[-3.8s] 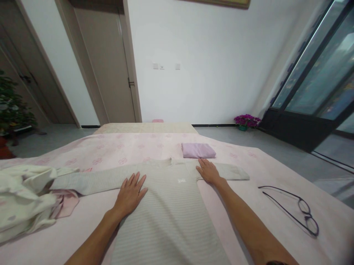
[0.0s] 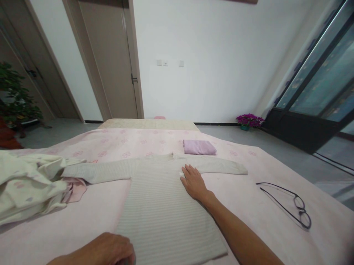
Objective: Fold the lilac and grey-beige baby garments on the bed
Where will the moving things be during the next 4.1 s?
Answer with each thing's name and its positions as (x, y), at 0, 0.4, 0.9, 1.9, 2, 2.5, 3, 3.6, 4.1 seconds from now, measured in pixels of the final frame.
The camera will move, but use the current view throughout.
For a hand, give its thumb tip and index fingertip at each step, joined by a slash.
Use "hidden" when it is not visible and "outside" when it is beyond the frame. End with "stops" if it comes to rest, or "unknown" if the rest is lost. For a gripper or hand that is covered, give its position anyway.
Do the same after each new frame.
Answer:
grey-beige ribbed long-sleeve baby shirt: hidden (166, 197) (165, 193) (160, 203) (161, 203) (163, 203) stops
right hand: (182, 178)/(183, 169) (182, 178)/(183, 169) (172, 166)/(174, 158) (162, 175)/(167, 165) (168, 175)/(172, 166) (187, 176)/(187, 168) (190, 175)/(189, 168) (192, 177)/(189, 169) (183, 188)/(180, 175)

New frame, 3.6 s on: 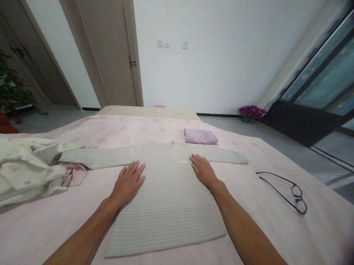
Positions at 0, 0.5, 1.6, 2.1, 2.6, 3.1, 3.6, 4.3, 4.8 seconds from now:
left hand: (144, 177)/(144, 165) (143, 177)/(144, 166) (94, 162)/(77, 158) unknown
right hand: (193, 165)/(190, 158) (184, 175)/(181, 163) (186, 170)/(184, 160) stops

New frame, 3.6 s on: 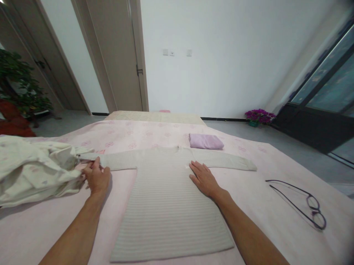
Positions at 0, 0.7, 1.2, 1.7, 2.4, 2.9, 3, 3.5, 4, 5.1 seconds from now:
grey-beige ribbed long-sleeve baby shirt: (169, 193) (169, 192) (169, 192) (170, 194) (169, 196) (172, 197) (174, 196) (179, 194) (176, 189) (176, 191)
left hand: (107, 166)/(101, 158) (141, 178)/(150, 171) (151, 180)/(154, 175) (141, 168)/(142, 169) (135, 192)/(137, 184) (134, 215)/(134, 188) (138, 215)/(139, 187) (158, 184)/(158, 181) (155, 162)/(154, 154) (156, 160)/(156, 153)

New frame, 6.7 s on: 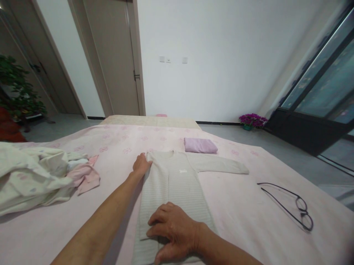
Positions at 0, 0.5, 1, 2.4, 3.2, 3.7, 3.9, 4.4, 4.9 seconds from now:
left hand: (151, 161)/(145, 155) (151, 158)/(148, 161) (144, 157)/(141, 157) (157, 184)/(156, 173) stops
right hand: outside/(150, 238) (150, 257)/(148, 245) outside/(138, 244) (148, 262)/(146, 258) (187, 191)/(184, 186) (196, 174)/(196, 178) (205, 169)/(204, 176) (159, 252)/(162, 239) (150, 251)/(155, 244)

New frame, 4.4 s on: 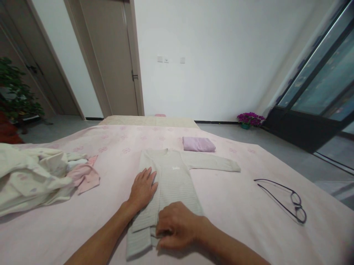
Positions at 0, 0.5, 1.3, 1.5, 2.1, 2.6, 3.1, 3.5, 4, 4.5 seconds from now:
right hand: (159, 246)/(162, 234) (150, 245)/(155, 239) (147, 243)/(150, 238) (151, 245)/(151, 239) (162, 208)/(162, 213) (192, 173)/(187, 171) (204, 169)/(202, 163) (206, 168)/(205, 164) (228, 163)/(235, 160) (223, 160)/(229, 156)

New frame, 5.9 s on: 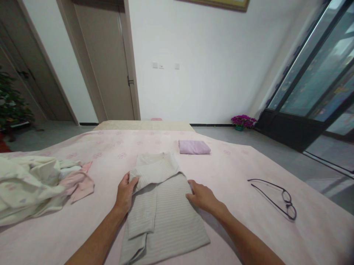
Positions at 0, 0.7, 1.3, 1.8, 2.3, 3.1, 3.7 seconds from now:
grey-beige ribbed long-sleeve baby shirt: (162, 199) (162, 199) (154, 200) (154, 198) stops
left hand: (139, 176)/(137, 170) (135, 173)/(134, 168) (132, 167)/(130, 159) (160, 202)/(172, 192) (171, 226)/(174, 220) (172, 235)/(174, 227) (180, 249)/(179, 234)
right hand: (190, 195)/(188, 184) (186, 197)/(185, 187) (167, 199)/(166, 190) (170, 189)/(168, 188) (169, 165)/(170, 167) (170, 163)/(169, 157) (169, 162)/(168, 157)

